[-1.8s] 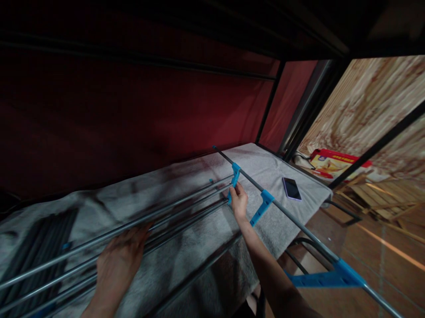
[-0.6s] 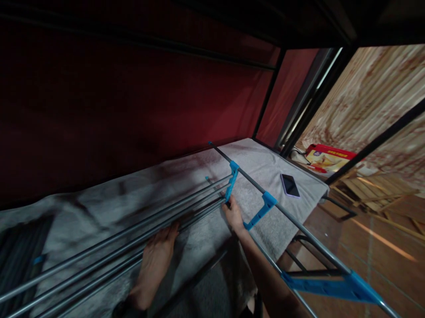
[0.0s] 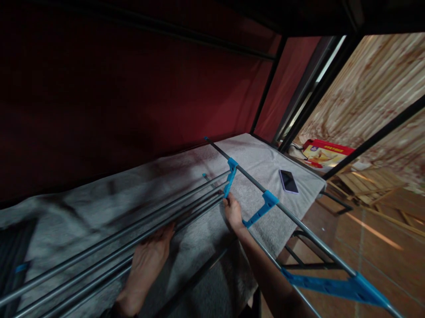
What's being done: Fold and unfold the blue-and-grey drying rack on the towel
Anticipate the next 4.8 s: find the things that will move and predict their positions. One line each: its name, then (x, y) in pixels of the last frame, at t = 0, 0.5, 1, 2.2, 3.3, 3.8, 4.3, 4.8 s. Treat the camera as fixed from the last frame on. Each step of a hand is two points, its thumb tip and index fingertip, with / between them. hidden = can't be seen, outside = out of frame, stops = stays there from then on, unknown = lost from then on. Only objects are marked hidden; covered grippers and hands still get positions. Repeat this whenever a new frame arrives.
rack section with long grey rods: (141, 233) (138, 235) (138, 234) (137, 234) (137, 233) (138, 232) (137, 234) (131, 236)
left hand: (168, 234)/(172, 224) (167, 235)/(172, 223) (166, 234)/(172, 222) (166, 232)/(172, 222) (167, 232)/(171, 222) (167, 232)/(171, 222) (168, 231)/(171, 222) (155, 245)/(163, 227)

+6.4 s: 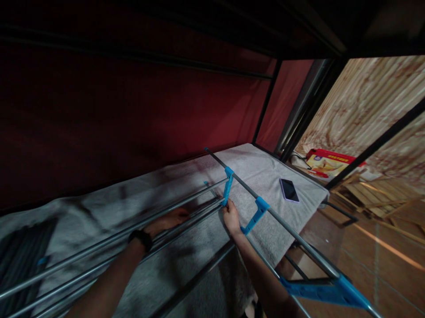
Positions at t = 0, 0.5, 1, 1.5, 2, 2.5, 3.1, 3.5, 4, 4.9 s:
rack section with long grey rods: (139, 238) (137, 237) (141, 234) (145, 230) (145, 230) (142, 231) (134, 239) (133, 239) (136, 235) (131, 242)
left hand: (192, 217)/(190, 217) (191, 209)/(196, 202) (217, 196)/(220, 188) (227, 190)/(226, 189) (223, 191)/(224, 192) (221, 194)/(224, 193) (211, 203)/(216, 188) (205, 192)/(209, 186) (204, 193)/(210, 185) (207, 226)/(216, 215)
right hand: (224, 208)/(222, 199) (224, 194)/(228, 183) (225, 191)/(222, 186) (227, 192)/(222, 187) (225, 194)/(221, 186) (224, 195)/(220, 186) (224, 191)/(226, 179) (227, 185)/(224, 177) (226, 185)/(224, 178) (226, 200)/(226, 187)

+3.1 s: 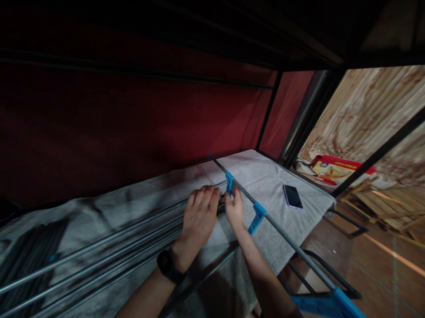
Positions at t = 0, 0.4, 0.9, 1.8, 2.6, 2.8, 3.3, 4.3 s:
left hand: (213, 206)/(219, 192) (208, 196)/(212, 190) (207, 196)/(213, 189) (209, 229)/(218, 218) (201, 221)/(203, 214) (201, 222)/(204, 214) (199, 223)/(205, 214) (197, 224)/(207, 214)
right hand: (227, 195)/(228, 184) (229, 190)/(227, 182) (228, 190)/(226, 183) (229, 205)/(229, 192) (225, 211)/(223, 207) stops

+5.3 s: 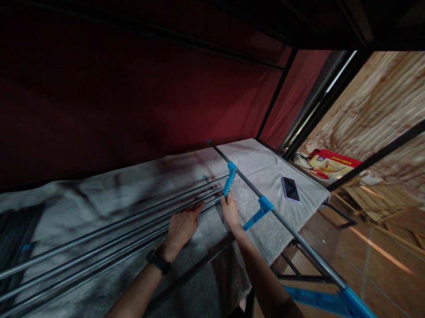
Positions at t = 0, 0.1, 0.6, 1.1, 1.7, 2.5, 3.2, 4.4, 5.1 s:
grey side frame with blue brackets: (259, 215) (259, 214) (258, 215) (256, 215) (254, 213) (253, 215) (254, 216) (248, 217) (256, 214)
rack section with long grey rods: (136, 226) (136, 226) (135, 226) (132, 227) (131, 228) (136, 224) (137, 224) (120, 237) (135, 244)
left hand: (194, 214)/(204, 202) (194, 212)/(204, 201) (194, 213)/(203, 201) (197, 215)/(204, 202) (205, 200)/(206, 194) (227, 188)/(226, 188) (224, 189)/(223, 189) (220, 191)/(220, 191) (216, 211)/(218, 211)
right hand: (223, 197)/(221, 194) (222, 196)/(221, 195) (222, 197)/(220, 194) (222, 199)/(220, 196) (222, 199)/(220, 194) (221, 200)/(220, 192) (221, 200)/(220, 192) (216, 201)/(215, 192) (218, 205)/(220, 203)

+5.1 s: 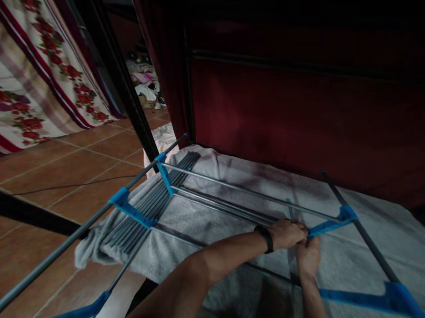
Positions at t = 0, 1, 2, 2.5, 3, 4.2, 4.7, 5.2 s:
grey side frame with blue brackets: (362, 299) (365, 302) (382, 317) (374, 315) outside outside outside (381, 317)
rack section with long grey rods: (229, 205) (224, 203) (232, 203) (230, 203) (232, 204) (227, 204) (224, 200) (220, 195)
left hand: (302, 240)/(303, 241) (216, 214)/(220, 208) (182, 195)/(183, 191) stops
right hand: (302, 237)/(304, 236) (303, 237)/(307, 238) (307, 244)/(310, 243) (292, 250)/(291, 241) (304, 257)/(300, 246) (298, 213)/(294, 213) (288, 222)/(284, 218) (373, 290)/(371, 283)

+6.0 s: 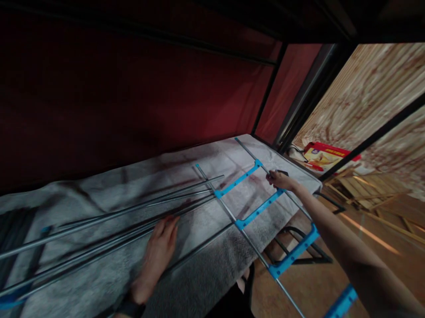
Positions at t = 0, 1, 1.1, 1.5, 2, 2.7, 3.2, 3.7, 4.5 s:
grey side frame with blue brackets: (260, 208) (246, 217) (242, 219) (255, 204) (256, 203) (249, 204) (253, 201) (251, 202) (249, 205)
rack section with long grey rods: (123, 234) (132, 226) (132, 226) (133, 222) (128, 230) (121, 233) (118, 234) stops
left hand: (177, 228)/(182, 217) (230, 184)/(228, 173) (228, 183)/(229, 175) (228, 184)/(230, 180) (219, 194)/(221, 184) (186, 209)/(188, 204) (182, 218)/(194, 207) (194, 210)/(200, 207) (192, 212)/(201, 203)
right hand: (268, 178)/(266, 179) (241, 176)/(241, 171) (235, 181)/(232, 174) (250, 221)/(250, 221) (239, 212)/(238, 214) (233, 209)/(231, 208) (232, 212)/(230, 211) (231, 212)/(229, 213) (229, 216)/(225, 216)

